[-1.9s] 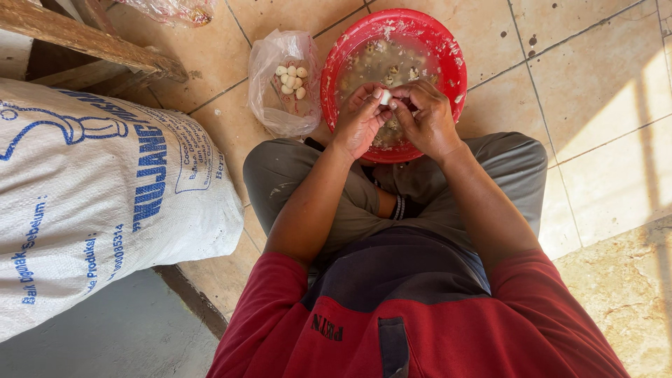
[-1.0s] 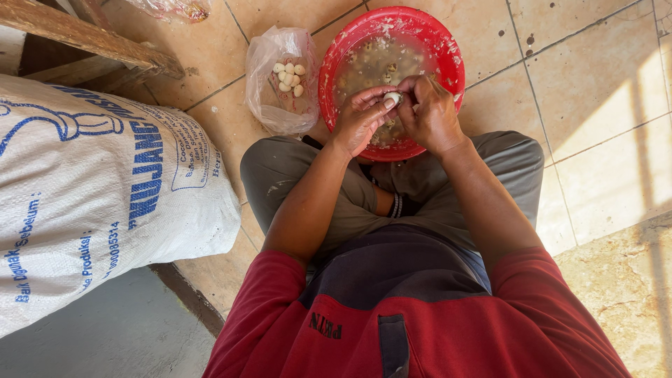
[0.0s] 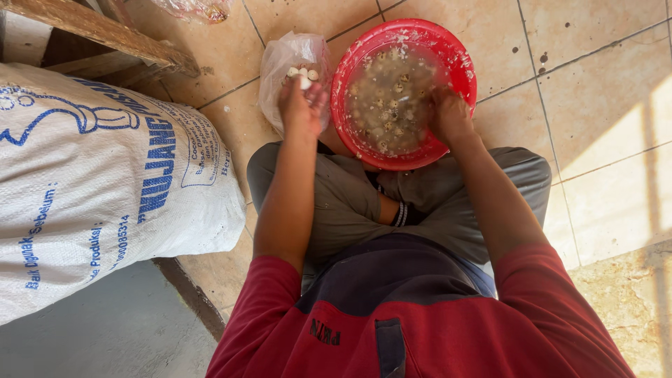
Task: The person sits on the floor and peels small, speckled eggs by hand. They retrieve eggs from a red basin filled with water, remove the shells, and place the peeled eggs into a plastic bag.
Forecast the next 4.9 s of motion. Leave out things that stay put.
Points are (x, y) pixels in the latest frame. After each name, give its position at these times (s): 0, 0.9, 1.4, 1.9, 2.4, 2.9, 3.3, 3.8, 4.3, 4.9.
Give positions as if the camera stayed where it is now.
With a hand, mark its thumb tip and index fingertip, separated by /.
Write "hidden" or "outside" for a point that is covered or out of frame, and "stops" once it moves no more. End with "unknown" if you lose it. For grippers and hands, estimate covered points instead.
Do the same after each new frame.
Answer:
small speckled quail egg: hidden hidden hidden (417, 126) (413, 107) (418, 114) (418, 118) (417, 117) (419, 123) (418, 115)
left hand: (296, 77)/(299, 76) (379, 111)/(392, 92) (375, 110)/(374, 102) (399, 115)/(403, 106) (410, 109)/(415, 92) (412, 117)/(418, 104) (409, 116)/(420, 106) (408, 114)/(421, 106) (411, 123)/(416, 114) (407, 121)/(419, 105)
right hand: (432, 105)/(428, 99) (413, 121)/(410, 108) (381, 169)/(381, 158) (416, 125)/(416, 117) (444, 115)/(439, 117) (427, 118)/(430, 112) (430, 120)/(435, 113) (448, 107)/(442, 101) (426, 122)/(425, 116) (442, 106)/(440, 101)

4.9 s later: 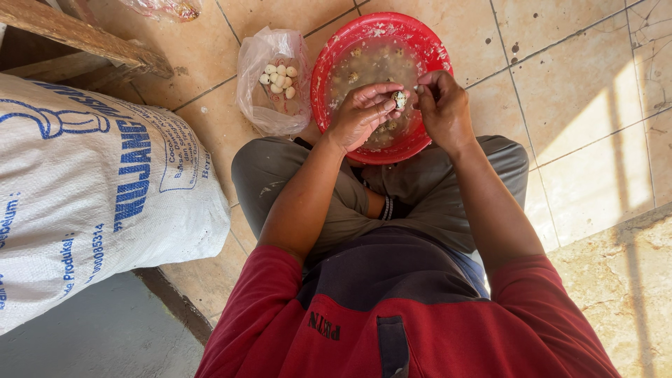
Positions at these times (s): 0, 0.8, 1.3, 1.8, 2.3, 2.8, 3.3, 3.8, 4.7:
left hand: (388, 104)/(399, 89) (398, 112)/(399, 96) (391, 103)/(395, 85) (396, 106)/(399, 91) (389, 96)/(397, 82) (397, 109)/(396, 93) (392, 102)/(396, 83) (385, 97)/(389, 79) (397, 104)/(398, 94)
right hand: (422, 87)/(420, 82) (409, 99)/(414, 91) (418, 98)/(415, 89) (416, 98)/(417, 90) (423, 92)/(420, 88) (409, 98)/(407, 92) (412, 92)/(411, 88) (419, 90)/(419, 88) (408, 99)/(406, 91)

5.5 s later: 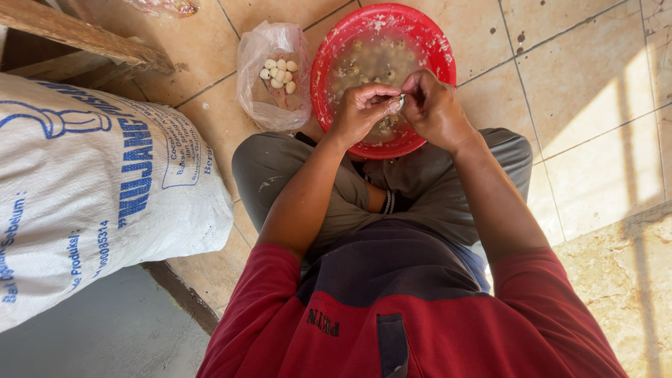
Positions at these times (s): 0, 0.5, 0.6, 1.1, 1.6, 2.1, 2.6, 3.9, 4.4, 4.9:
small speckled quail egg: (400, 101) (389, 112) (383, 111) (388, 124) (385, 125) (381, 121) (393, 125) (390, 125) (390, 123) (382, 127)
left hand: (395, 104)/(399, 93) (387, 116)/(392, 99) (381, 112)/(387, 96) (382, 126)/(379, 113) (380, 131)/(370, 121) (371, 120)/(377, 112) (385, 123)/(386, 112) (384, 128)/(383, 115) (380, 127)/(387, 113) (390, 137)/(385, 112)
right hand: (408, 97)/(409, 88) (405, 113)/(406, 108) (408, 112)/(407, 110) (400, 133)/(400, 122) (396, 133)/(396, 124) (423, 111)/(421, 108) (407, 124)/(404, 117) (403, 128)/(399, 122) (409, 120)/(406, 119) (404, 133)/(406, 124)

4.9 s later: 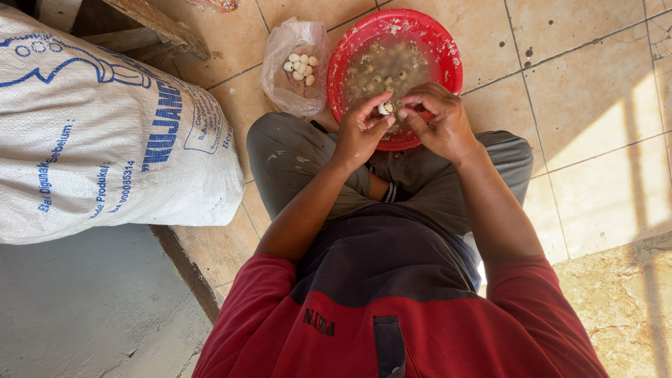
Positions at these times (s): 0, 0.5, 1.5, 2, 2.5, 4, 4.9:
left hand: (392, 118)/(390, 93) (389, 119)/(387, 98) (385, 104)/(393, 95) (380, 101)/(386, 88) (377, 96)/(381, 87) (374, 89)/(370, 82) (373, 115)/(376, 114)
right hand: (404, 112)/(406, 102) (395, 115)/(395, 105) (414, 98)/(415, 92) (388, 109)/(390, 99) (392, 98)/(389, 91) (391, 112)/(395, 99) (392, 139)/(388, 132)

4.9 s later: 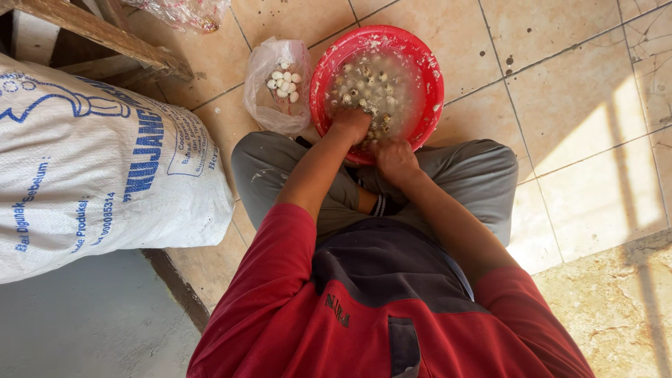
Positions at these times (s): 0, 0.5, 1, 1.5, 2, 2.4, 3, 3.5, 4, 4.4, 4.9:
left hand: (358, 128)/(362, 127) (353, 99)/(354, 96) (362, 87)/(368, 83) (380, 93)/(382, 77) (379, 96)/(381, 78) (375, 91)/(382, 75) (371, 91)/(379, 81) (378, 100)/(381, 88) (372, 95)/(375, 77) (378, 102)/(378, 86) (375, 96)/(376, 78)
right hand: (377, 150)/(373, 143) (356, 146)/(357, 137) (354, 143)/(353, 132) (393, 80)/(391, 78) (388, 83)/(388, 72) (393, 85)/(393, 76) (385, 85)/(385, 77) (391, 87)/(390, 85) (390, 92)/(386, 87) (386, 89)/(383, 84) (390, 86)/(389, 82)

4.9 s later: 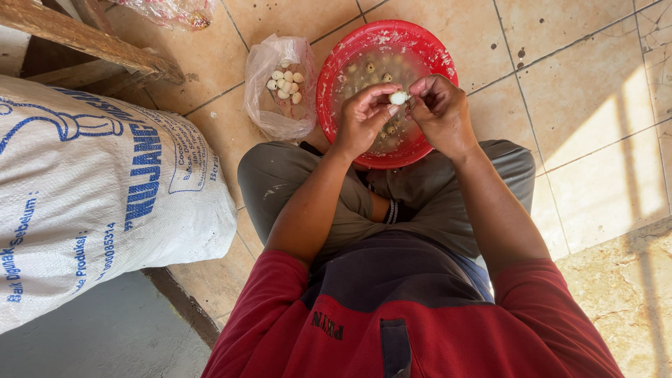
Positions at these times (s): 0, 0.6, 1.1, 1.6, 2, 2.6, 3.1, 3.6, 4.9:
left hand: (396, 107)/(398, 89) (395, 108)/(393, 90) (398, 121)/(397, 105) (390, 115)/(392, 101) (385, 110)/(389, 93) (384, 110)/(391, 95) (387, 114)/(395, 98) (388, 114)/(391, 92) (392, 110)/(392, 86)
right hand: (413, 97)/(412, 93) (406, 99)/(401, 93) (408, 109)/(403, 103) (405, 109)/(402, 106) (411, 109)/(408, 101) (406, 107)/(398, 100) (406, 106)/(405, 102) (410, 104)/(411, 91) (398, 99)/(398, 91)

